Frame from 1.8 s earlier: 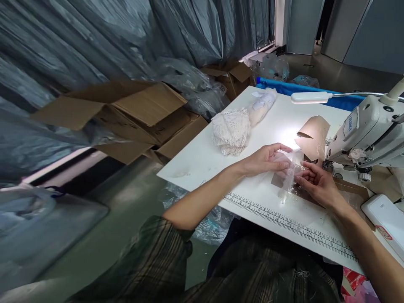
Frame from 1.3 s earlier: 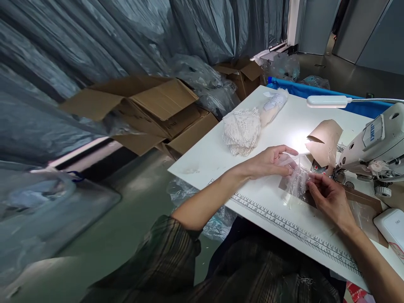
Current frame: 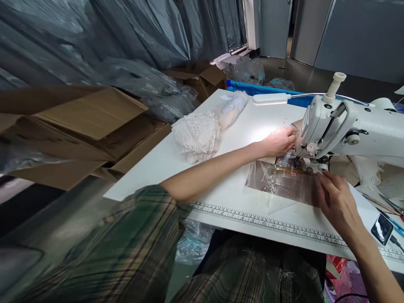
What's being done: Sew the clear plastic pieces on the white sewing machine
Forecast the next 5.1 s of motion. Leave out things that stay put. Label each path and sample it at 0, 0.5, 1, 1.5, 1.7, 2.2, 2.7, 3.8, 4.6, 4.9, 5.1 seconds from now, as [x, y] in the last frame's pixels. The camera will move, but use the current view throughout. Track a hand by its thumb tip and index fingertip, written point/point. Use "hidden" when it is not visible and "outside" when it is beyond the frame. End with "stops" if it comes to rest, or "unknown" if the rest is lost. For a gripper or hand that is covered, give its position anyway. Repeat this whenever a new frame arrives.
translucent plastic piece: [278, 178] [275, 178] [291, 181] [275, 180] [277, 175] [277, 172] [284, 176] stops
right hand: [315, 185]/[309, 174] [310, 179]/[309, 173] [282, 198]/[284, 193] [289, 187]/[285, 186] [295, 185]/[284, 179] [302, 182]/[289, 164] [303, 174]/[293, 166] [299, 183]/[289, 173] stops

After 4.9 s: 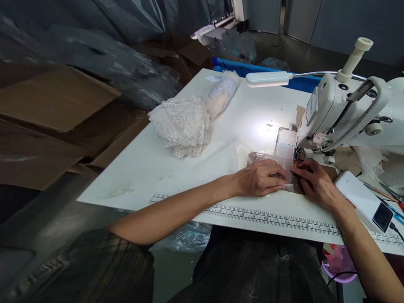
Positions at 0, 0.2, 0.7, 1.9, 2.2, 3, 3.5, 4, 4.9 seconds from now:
left hand: [284, 187]/[286, 186] [284, 190]/[285, 186] [281, 185]/[279, 187] [284, 190]/[285, 188] [283, 189]/[284, 188] [283, 190]/[285, 189] [285, 194]/[287, 183] [290, 170]/[288, 163] [287, 170]/[290, 159]

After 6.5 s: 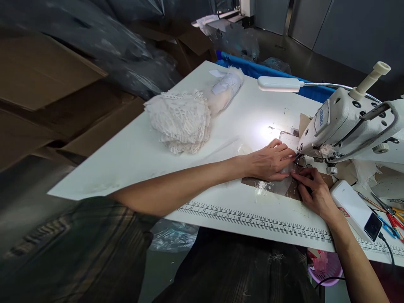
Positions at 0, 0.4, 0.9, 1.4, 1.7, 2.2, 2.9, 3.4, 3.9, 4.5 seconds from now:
translucent plastic piece: [285, 180] [284, 181] [285, 175] [285, 174] [283, 166] [289, 169] [288, 172] [288, 164] [287, 153] [287, 149]
left hand: [288, 175]/[291, 164] [287, 178]/[287, 173] [290, 174]/[290, 166] [292, 159]/[291, 155] [287, 147]/[290, 146] [285, 178]/[286, 180] [281, 188]/[286, 187] [281, 190]/[280, 186] [283, 187]/[284, 179] [283, 183]/[287, 174]
right hand: [300, 182]/[288, 175] [300, 183]/[289, 173] [299, 182]/[289, 171] [299, 181]/[290, 167] [299, 182]/[290, 169] [308, 173]/[298, 171] [303, 178]/[291, 171] [300, 179]/[289, 172] [300, 177]/[291, 166] [300, 178]/[292, 168]

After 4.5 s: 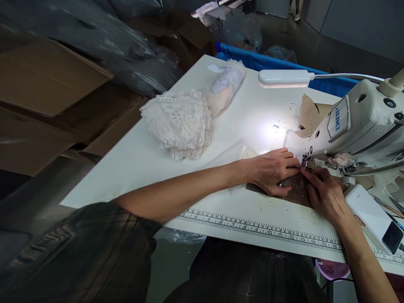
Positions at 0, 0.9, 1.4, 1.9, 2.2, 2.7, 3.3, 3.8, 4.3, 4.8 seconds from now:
translucent plastic piece: [294, 150] [294, 144] [294, 142] [291, 141] [287, 145] [278, 148] [276, 152] [283, 170] [270, 160] [269, 173]
black and blue thread snips: hidden hidden hidden hidden [401, 219] [385, 240] [298, 169] [306, 173] [304, 167] [292, 166]
left hand: [290, 188]/[295, 177] [292, 183]/[298, 165] [294, 176]/[310, 147] [305, 176]/[291, 161] [292, 156]/[286, 154] [284, 161]/[279, 162] [284, 162]/[280, 163] [290, 175]/[282, 171] [273, 142]/[265, 141] [276, 161]/[279, 143]
right hand: [309, 181]/[300, 170] [324, 167]/[313, 172] [315, 173]/[312, 170] [390, 219]/[376, 204] [397, 226]/[387, 219] [395, 231]/[373, 229] [299, 170]/[297, 163] [303, 171]/[303, 163] [304, 172]/[299, 164] [296, 156]/[284, 171]

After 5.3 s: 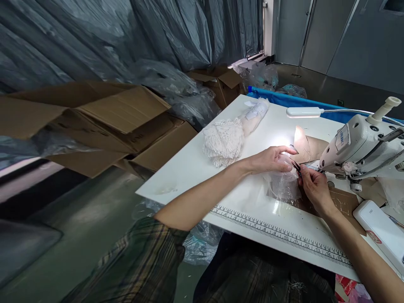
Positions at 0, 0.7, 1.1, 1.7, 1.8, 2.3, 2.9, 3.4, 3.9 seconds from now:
translucent plastic piece: [284, 179] [288, 146] [279, 144] [284, 146] [286, 146] [286, 149] stops
black and blue thread snips: [298, 169] [308, 196] hidden hidden hidden hidden hidden [298, 168] [297, 167]
left hand: [292, 170]/[298, 155] [290, 147]/[291, 137] [279, 125]/[276, 118] [276, 129]/[266, 126] [279, 131]/[269, 127] [280, 135]/[271, 129] [279, 138]/[265, 129] [279, 138]/[271, 131] [277, 144]/[270, 132]
right hand: [300, 163]/[301, 183] [304, 192]/[302, 177] [289, 142]/[289, 142] [303, 139]/[300, 145] [303, 139]/[301, 145] [302, 144]/[302, 147] [303, 142]/[305, 150] [312, 141]/[304, 146] [302, 145]/[304, 148]

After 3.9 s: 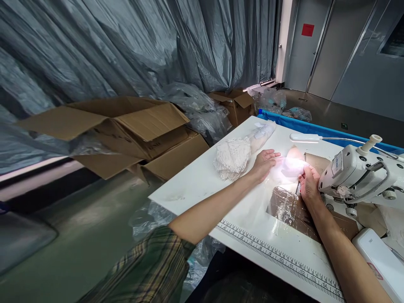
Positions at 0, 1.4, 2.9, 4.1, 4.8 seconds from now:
translucent plastic piece: [288, 170] [299, 214] [301, 212] [320, 222] [300, 202]
black and blue thread snips: [298, 187] [335, 225] [348, 235] stops
left hand: [280, 163]/[274, 151] [292, 203]/[290, 199] [307, 207]/[305, 201] [315, 227]/[311, 232] [279, 184]/[289, 175]
right hand: [303, 166]/[305, 168] [337, 229]/[336, 220] [306, 221]/[302, 205] [324, 229]/[325, 206] [324, 210]/[324, 203]

